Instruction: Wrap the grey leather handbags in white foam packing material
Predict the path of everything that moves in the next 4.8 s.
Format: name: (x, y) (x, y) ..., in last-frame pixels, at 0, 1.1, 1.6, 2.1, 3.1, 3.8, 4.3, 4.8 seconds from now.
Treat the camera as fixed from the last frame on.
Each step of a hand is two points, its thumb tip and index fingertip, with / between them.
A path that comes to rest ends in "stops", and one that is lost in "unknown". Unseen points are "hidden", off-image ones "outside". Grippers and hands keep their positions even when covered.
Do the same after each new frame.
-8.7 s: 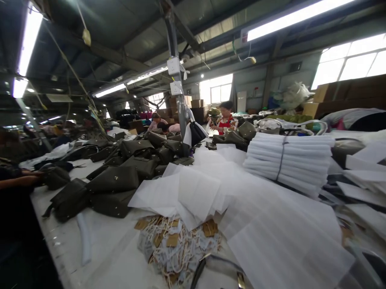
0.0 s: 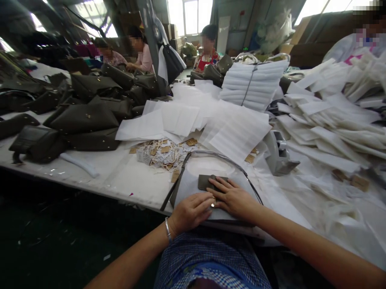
folded white foam pad: hidden hidden hidden hidden hidden (233, 176) (206, 188) (210, 197)

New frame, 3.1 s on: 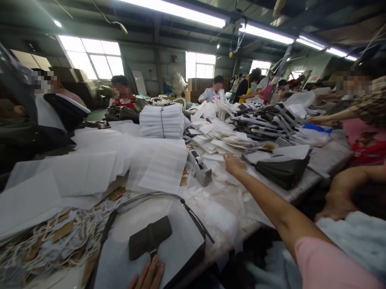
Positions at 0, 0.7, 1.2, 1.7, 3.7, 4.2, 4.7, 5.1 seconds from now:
grey leather handbag: hidden (151, 259) (141, 263) (149, 263) hidden hidden hidden (156, 257)
large white foam sheet: hidden (149, 268) (135, 276) (143, 272) hidden hidden hidden (143, 256)
folded white foam pad: hidden (160, 220) (136, 257) (148, 264) hidden hidden hidden (160, 254)
white foam tube: hidden hidden hidden hidden (296, 258) outside outside outside
right hand: (229, 163)/(222, 156) (190, 208)/(174, 202) (159, 258)/(145, 247) (160, 279)/(145, 267) (309, 248)/(304, 236) outside/(273, 270) outside/(207, 288) outside

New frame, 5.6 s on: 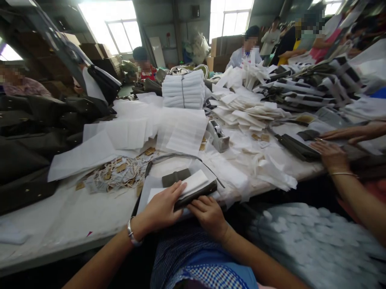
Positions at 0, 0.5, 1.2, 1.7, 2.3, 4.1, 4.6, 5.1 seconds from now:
grey leather handbag: (179, 189) (177, 190) (177, 189) (175, 192) (174, 178) hidden hidden (145, 176)
large white foam sheet: (171, 189) (172, 190) (173, 190) (171, 191) (155, 182) hidden hidden (127, 169)
folded white foam pad: (179, 188) (177, 190) (180, 191) (175, 193) (150, 194) hidden hidden hidden
white foam tube: (188, 211) hidden hidden hidden (180, 185) hidden hidden (145, 187)
small white foam sheet: (187, 132) (187, 132) (187, 132) (187, 132) (187, 132) (167, 88) (162, 102) (165, 115)
left hand: (179, 208)/(186, 184) (175, 205)/(186, 186) (181, 204)/(190, 189) (178, 204)/(186, 190) (176, 199)/(160, 187) unknown
right hand: (190, 209)/(185, 205) (209, 197)/(196, 189) (214, 194)/(209, 185) (210, 189)/(206, 182) (183, 195)/(188, 170) (176, 93)/(174, 92) (170, 117)/(164, 108) (199, 172)/(197, 163)

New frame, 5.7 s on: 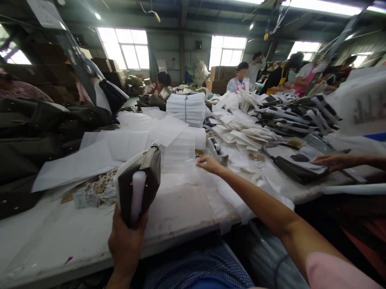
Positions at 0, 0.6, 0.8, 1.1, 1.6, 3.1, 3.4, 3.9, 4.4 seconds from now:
grey leather handbag: (139, 185) (140, 185) (140, 184) (139, 184) (141, 185) (142, 187) (143, 186) (145, 188) (147, 187)
large white foam sheet: (122, 173) (123, 173) (125, 171) (123, 171) (126, 171) (122, 176) (124, 176) (126, 177) (130, 177)
white foam tube: (138, 195) (138, 195) (139, 195) (138, 194) (140, 195) (141, 197) (143, 197) (144, 199) (147, 198)
thin translucent wrapping strip: (194, 173) (186, 206) (183, 220) (190, 222) (189, 221) (201, 190) (202, 158) (205, 172) (189, 204)
right hand: (197, 164)/(198, 165) (194, 232)/(176, 223) (186, 248)/(176, 227) (194, 216)/(190, 202) (180, 209)/(185, 205) (183, 178)/(189, 182) (186, 161)/(190, 165) (195, 155)/(197, 157) (188, 185)/(186, 190)

